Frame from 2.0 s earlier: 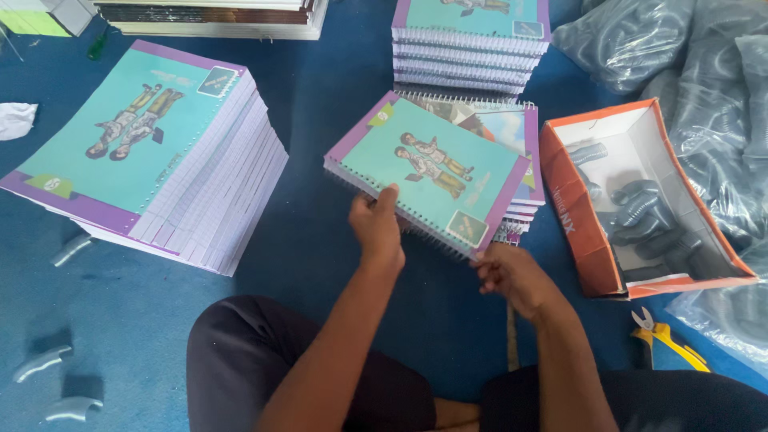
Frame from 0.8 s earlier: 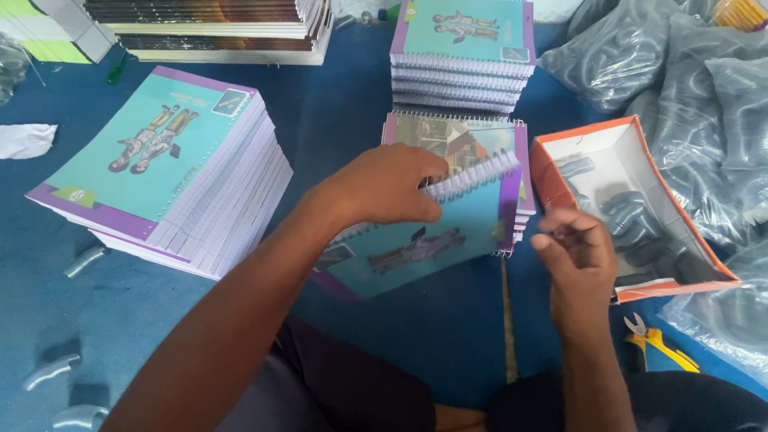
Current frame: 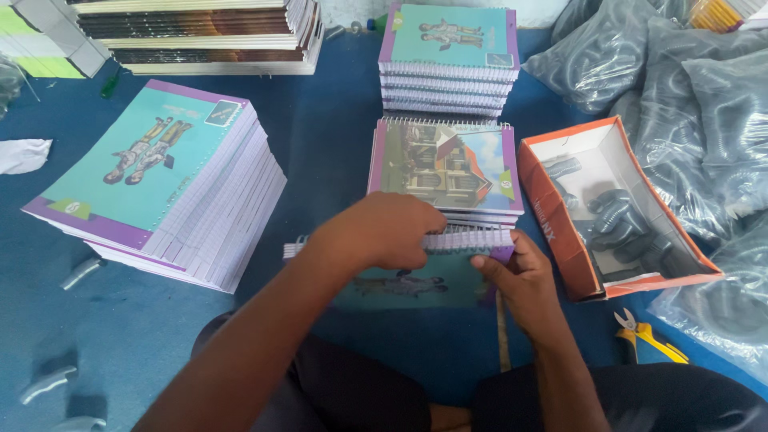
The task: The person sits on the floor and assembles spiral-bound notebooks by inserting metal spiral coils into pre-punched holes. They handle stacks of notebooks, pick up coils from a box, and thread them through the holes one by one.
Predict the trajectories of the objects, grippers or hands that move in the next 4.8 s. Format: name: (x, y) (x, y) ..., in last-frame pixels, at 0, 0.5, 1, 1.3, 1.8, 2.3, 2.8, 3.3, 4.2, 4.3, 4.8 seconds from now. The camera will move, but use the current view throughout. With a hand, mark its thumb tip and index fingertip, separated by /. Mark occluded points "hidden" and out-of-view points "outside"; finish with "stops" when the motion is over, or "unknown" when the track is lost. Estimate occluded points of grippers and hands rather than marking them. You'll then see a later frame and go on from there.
teal spiral-bound notebook: (402, 276) (418, 266) (416, 261) (410, 258) stops
left hand: (414, 256)/(428, 241) (441, 262)/(440, 217) (460, 257)/(450, 231) (499, 265)/(506, 236) (496, 260)/(500, 231) (486, 252)/(492, 230) (485, 243)/(492, 223) (494, 246)/(490, 227) (495, 246)/(489, 237) (494, 245)/(487, 238) (498, 240)/(492, 237)
right hand: (478, 260)/(481, 240) (482, 261)/(483, 240) (482, 263)/(479, 246) (484, 262)/(477, 246) (483, 260)/(476, 246) (492, 260)/(508, 233) (500, 251)/(492, 244) (494, 250)/(490, 244) (495, 251)/(491, 245) (495, 251)/(491, 245) (500, 244)/(492, 241)

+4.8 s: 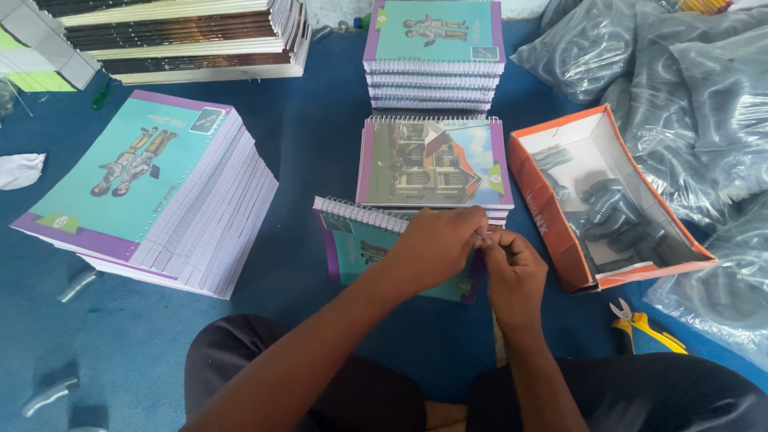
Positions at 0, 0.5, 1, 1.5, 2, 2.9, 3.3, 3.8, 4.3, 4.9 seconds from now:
left hand: (484, 235)/(478, 233) (481, 241)/(471, 225) (474, 226)/(479, 224) (475, 236)/(476, 229) (459, 265)/(483, 233) (467, 242)/(475, 223) (466, 246)/(481, 209) (408, 235)/(411, 211) (413, 251)/(415, 231) (389, 257)/(385, 227)
right hand: (488, 239)/(480, 236) (489, 241)/(479, 242) (487, 236)/(476, 227) (488, 234)/(477, 228) (496, 233)/(486, 223) (480, 233)/(483, 236) (464, 250)/(462, 236) (473, 242)/(470, 228) (464, 252)/(474, 221) (465, 266)/(462, 257)

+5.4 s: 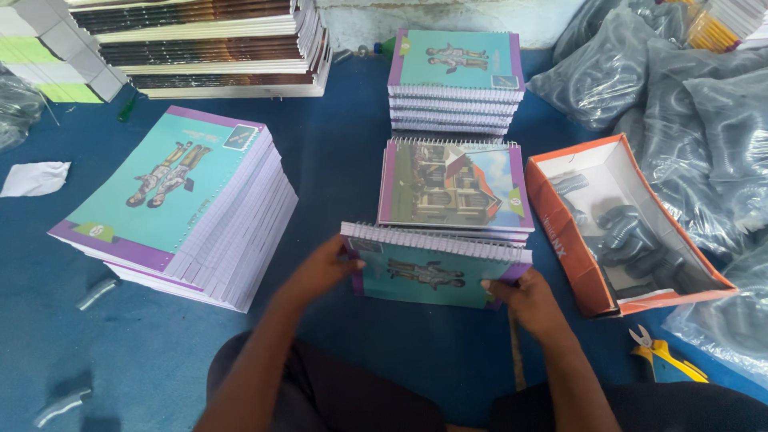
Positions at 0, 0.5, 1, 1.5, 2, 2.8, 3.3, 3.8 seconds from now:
teal spiral-bound notebook: (432, 266) (434, 262) (448, 222) (457, 193) (452, 191) (458, 59) (449, 37) (446, 39)
left hand: (363, 265)/(366, 238) (368, 251)/(369, 248) (377, 205)/(381, 209) (400, 203)/(371, 181) (380, 204)/(385, 202) (388, 82)/(390, 75) (389, 60)/(386, 53) (389, 58)/(389, 58)
right hand: (486, 286)/(483, 275) (493, 270)/(495, 258) (511, 220)/(512, 213) (507, 197)/(509, 187) (519, 213)/(517, 209) (532, 86)/(529, 72) (511, 55)/(508, 47) (511, 59)/(509, 56)

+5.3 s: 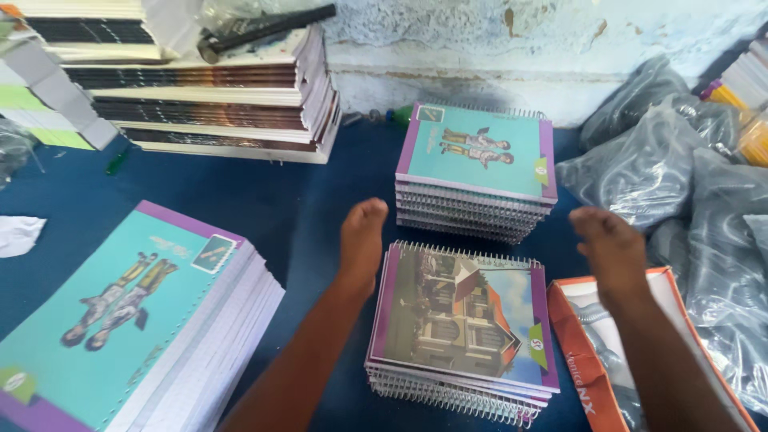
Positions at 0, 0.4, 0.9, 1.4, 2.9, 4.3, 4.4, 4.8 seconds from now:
teal unbound punched notebook: (114, 306) (114, 306) (114, 306) (114, 306) (114, 306) (126, 284) stops
left hand: (382, 205)/(384, 203) (370, 284)/(372, 273) (249, 342)/(264, 324) (140, 362)/(126, 337) (246, 259)/(227, 233) (240, 257)/(226, 234) stops
right hand: (579, 215)/(577, 216) (484, 295)/(480, 288) (440, 311)/(435, 301) (359, 328)/(356, 316) (344, 333)/(342, 325) (270, 252)/(267, 224) (270, 250)/(269, 223) (277, 253)/(269, 226)

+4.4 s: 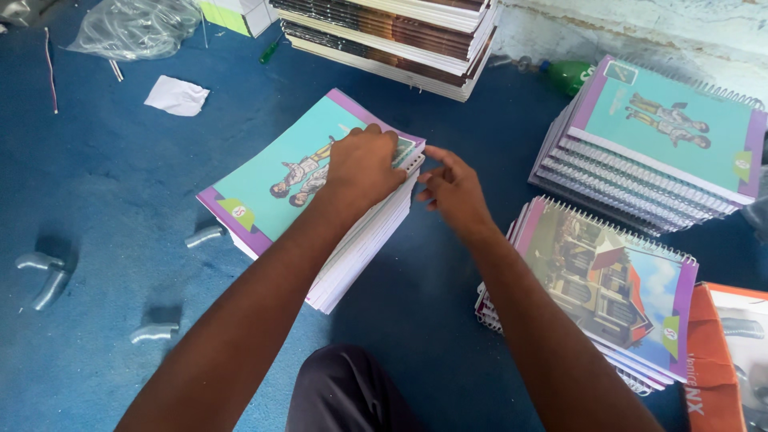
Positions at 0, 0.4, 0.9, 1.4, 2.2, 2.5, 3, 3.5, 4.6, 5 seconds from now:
teal unbound punched notebook: (311, 174) (310, 174) (305, 173) (302, 173) (295, 173) (305, 178) (300, 199) (304, 205) (561, 389) (650, 414)
left hand: (399, 175)/(390, 151) (400, 173)/(390, 150) (398, 174)/(388, 152) (398, 172)/(388, 150) (409, 181)/(384, 152) (274, 195)/(239, 174) (250, 261)/(254, 263) (252, 267)/(255, 262) (432, 323)/(437, 316) (513, 339)/(516, 311)
right hand: (427, 176)/(426, 150) (430, 180)/(423, 154) (426, 162)/(421, 151) (427, 172)/(418, 155) (409, 147)/(409, 147) (415, 141)/(415, 142) (427, 185)/(419, 187) (406, 179)/(406, 182) (636, 355)/(601, 322) (670, 430)/(677, 383)

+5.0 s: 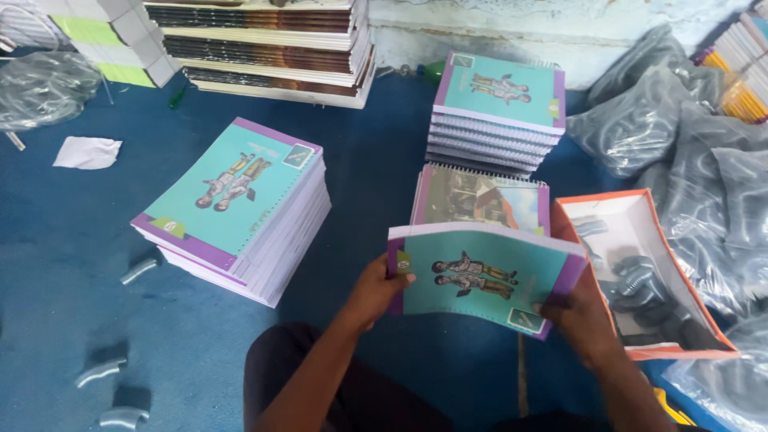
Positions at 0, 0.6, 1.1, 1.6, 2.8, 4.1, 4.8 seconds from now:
teal unbound punched notebook: (480, 276) (485, 297) (482, 293) (485, 291) (516, 271) (507, 271) (488, 226)
left hand: (413, 277)/(415, 257) (420, 294)/(417, 269) (419, 292)/(417, 264) (419, 293)/(419, 266) (460, 270)/(457, 254) (457, 273)/(450, 264) (479, 268)/(470, 259)
right hand: (539, 312)/(539, 278) (534, 324)/(530, 310) (522, 294)/(571, 238) (448, 291)/(459, 265) (543, 281)/(546, 249) (533, 288)/(532, 274) (503, 196)/(496, 178)

